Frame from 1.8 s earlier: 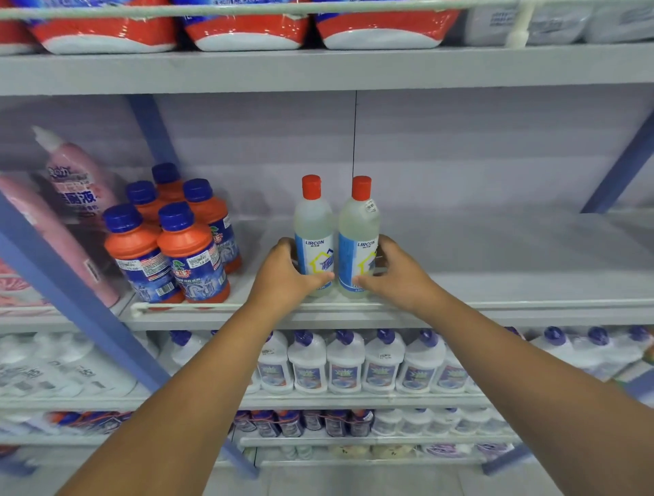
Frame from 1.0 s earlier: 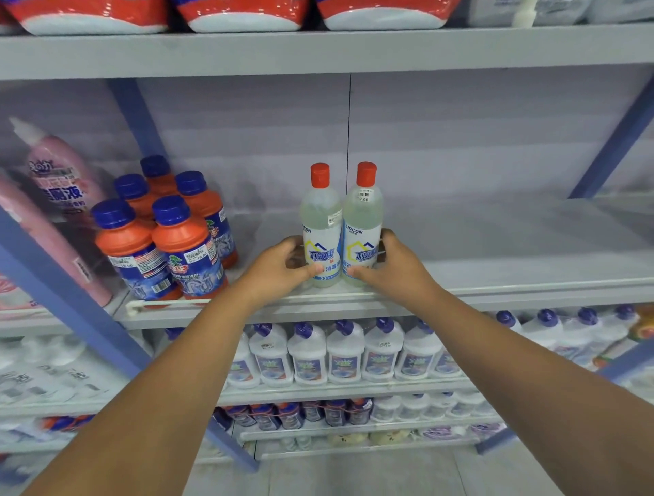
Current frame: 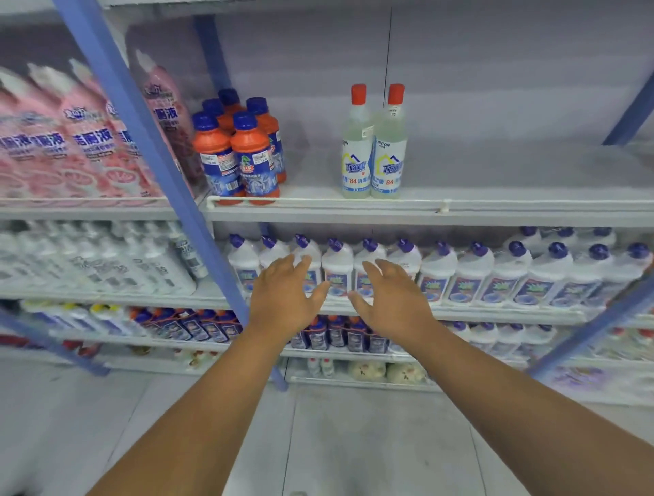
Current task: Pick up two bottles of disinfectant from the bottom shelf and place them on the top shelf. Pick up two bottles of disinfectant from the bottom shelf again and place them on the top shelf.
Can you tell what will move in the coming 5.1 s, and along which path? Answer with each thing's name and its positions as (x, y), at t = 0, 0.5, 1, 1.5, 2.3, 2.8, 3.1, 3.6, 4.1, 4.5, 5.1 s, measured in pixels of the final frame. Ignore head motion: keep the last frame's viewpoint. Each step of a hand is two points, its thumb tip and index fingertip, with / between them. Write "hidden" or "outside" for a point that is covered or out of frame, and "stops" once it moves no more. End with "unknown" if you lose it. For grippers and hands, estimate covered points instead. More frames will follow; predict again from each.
clear disinfectant bottle with red cap: (314, 366) (314, 366) (314, 366) (314, 366) (312, 366) (310, 377) (309, 373) (294, 319) (332, 210) (361, 163) (418, 141)
clear disinfectant bottle with red cap: (328, 366) (328, 366) (328, 366) (328, 366) (327, 366) (331, 378) (330, 376) (325, 324) (374, 218) (404, 168) (460, 147)
left hand: (325, 282)/(306, 255) (285, 322)/(277, 300) (302, 376)/(293, 361) (313, 382)/(304, 371) (319, 374)/(310, 364) (316, 387)/(308, 374) (315, 387)/(307, 373) (301, 340)/(288, 313) (334, 231)/(323, 196) (363, 181)/(350, 146) (420, 161)/(414, 125)
right hand: (351, 290)/(367, 260) (302, 328)/(318, 304) (311, 376)/(321, 356) (321, 380)/(330, 366) (321, 376)/(327, 365) (323, 388)/(332, 375) (322, 389)/(331, 376) (308, 345)/(325, 326) (350, 241)/(376, 219) (384, 188)/(407, 168) (438, 168)/(458, 147)

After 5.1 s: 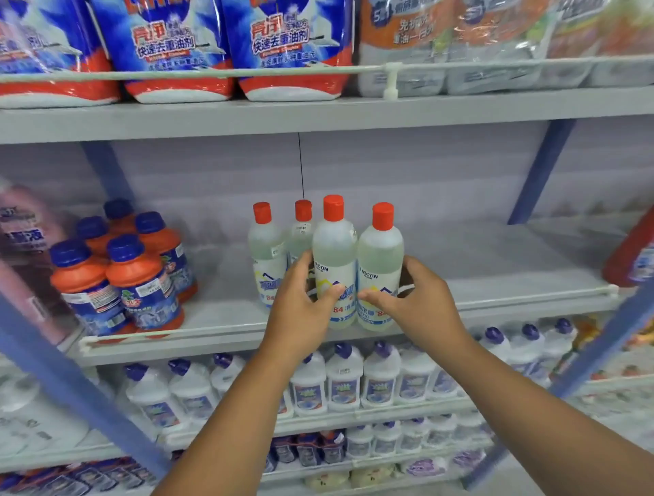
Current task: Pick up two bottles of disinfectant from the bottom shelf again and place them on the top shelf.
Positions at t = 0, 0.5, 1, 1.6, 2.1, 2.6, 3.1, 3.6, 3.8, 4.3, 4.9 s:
clear disinfectant bottle with red cap: (269, 256) (269, 256) (269, 256) (269, 256) (269, 256) (269, 256) (265, 256) (273, 247) (277, 240) (280, 236) (284, 239)
clear disinfectant bottle with red cap: (300, 240) (300, 240) (300, 240) (300, 240) (300, 240) (300, 240) (305, 255) (309, 246) (312, 239) stops
clear disinfectant bottle with red cap: (334, 262) (364, 246) (364, 252) (358, 243) (353, 233) stops
clear disinfectant bottle with red cap: (379, 267) (407, 245) (404, 249) (393, 242) (386, 233) stops
left hand: (340, 283)/(327, 246) (370, 264)/(361, 233) (370, 272)/(358, 248) (374, 269)/(357, 259) (367, 263)/(350, 255) (328, 289)/(318, 289) (289, 298)/(268, 284) (285, 286)/(272, 273) (286, 276)/(274, 264) (287, 275)/(275, 262) (266, 334)/(249, 303)
right hand: (360, 293)/(379, 264) (394, 267)/(407, 245) (392, 276)/(403, 251) (388, 280)/(394, 258) (382, 272)/(392, 250) (362, 287)/(373, 273) (306, 302)/(323, 281) (303, 285)/(320, 277) (304, 275)/(319, 271) (304, 273)/(320, 271) (286, 349)/(309, 309)

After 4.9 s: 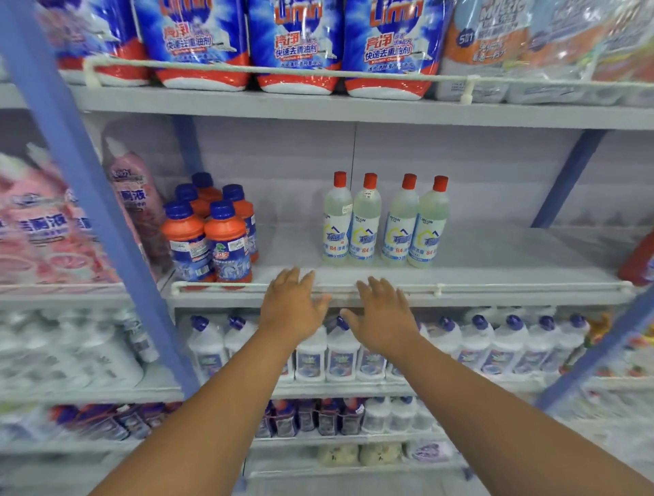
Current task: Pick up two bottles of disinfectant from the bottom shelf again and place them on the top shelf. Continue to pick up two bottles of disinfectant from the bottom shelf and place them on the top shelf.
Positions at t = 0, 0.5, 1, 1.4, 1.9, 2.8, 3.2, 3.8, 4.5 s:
clear disinfectant bottle with red cap: hidden hidden hidden hidden (248, 457) (254, 437) (256, 438) (261, 462) (238, 473)
clear disinfectant bottle with red cap: hidden hidden hidden hidden (279, 456) (292, 436) (290, 437) (284, 464) (276, 471)
left hand: (328, 293)/(310, 268) (286, 411)/(268, 378) (229, 442)/(221, 412) (259, 462)/(249, 437) (264, 485)/(257, 464) (262, 443)/(252, 438) (264, 447)/(255, 438) (267, 474)/(260, 460) (243, 495)/(236, 471)
right hand: (344, 307)/(361, 278) (313, 418)/(326, 374) (253, 452)/(276, 415) (267, 462)/(283, 430) (275, 490)/(289, 465) (281, 447)/(295, 435) (282, 444)/(293, 432) (275, 477)/(284, 461) (265, 494)/(277, 465)

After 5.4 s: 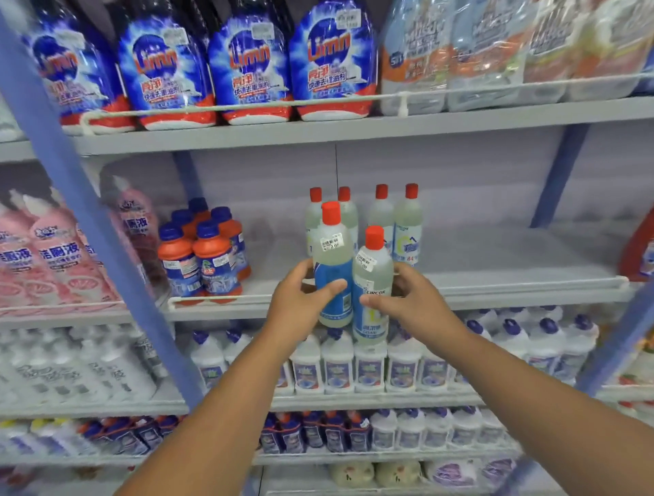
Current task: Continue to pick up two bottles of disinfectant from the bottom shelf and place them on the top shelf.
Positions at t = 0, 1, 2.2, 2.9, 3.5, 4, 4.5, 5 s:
clear disinfectant bottle with red cap: (333, 266) (318, 246) stops
clear disinfectant bottle with red cap: (372, 285) (346, 245) (347, 246) (348, 245) stops
left hand: (341, 279)/(332, 262) (321, 260)/(307, 243) (331, 264)/(310, 249) (327, 265)/(310, 245) (326, 267)/(308, 249) (328, 270)/(309, 252) (327, 269)/(306, 254) (321, 276)/(302, 258)
right hand: (362, 299)/(371, 268) (341, 264)/(347, 245) (338, 273)/(349, 257) (340, 271)/(349, 258) (341, 272)/(350, 258) (340, 271)/(350, 260) (338, 270)/(350, 260) (333, 271)/(353, 260)

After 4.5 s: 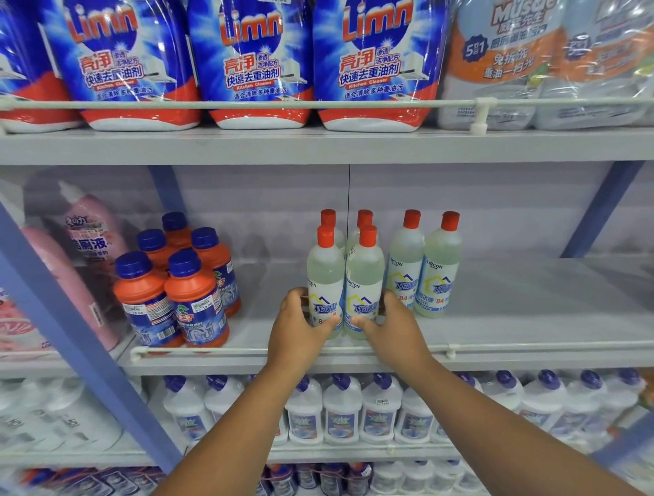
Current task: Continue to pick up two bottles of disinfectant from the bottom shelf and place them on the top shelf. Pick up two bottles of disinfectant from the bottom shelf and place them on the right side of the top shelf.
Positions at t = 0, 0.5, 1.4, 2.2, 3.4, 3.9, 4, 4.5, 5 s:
clear disinfectant bottle with red cap: hidden hidden hidden hidden hidden hidden hidden (275, 491) (279, 478)
left hand: (339, 316)/(312, 294) (331, 324)/(307, 297) outside/(230, 486) outside outside outside outside outside/(265, 495) (285, 484)/(275, 471)
right hand: (352, 317)/(367, 302) (347, 320)/(371, 303) outside/(342, 474) outside outside outside outside outside (302, 492)/(315, 483)

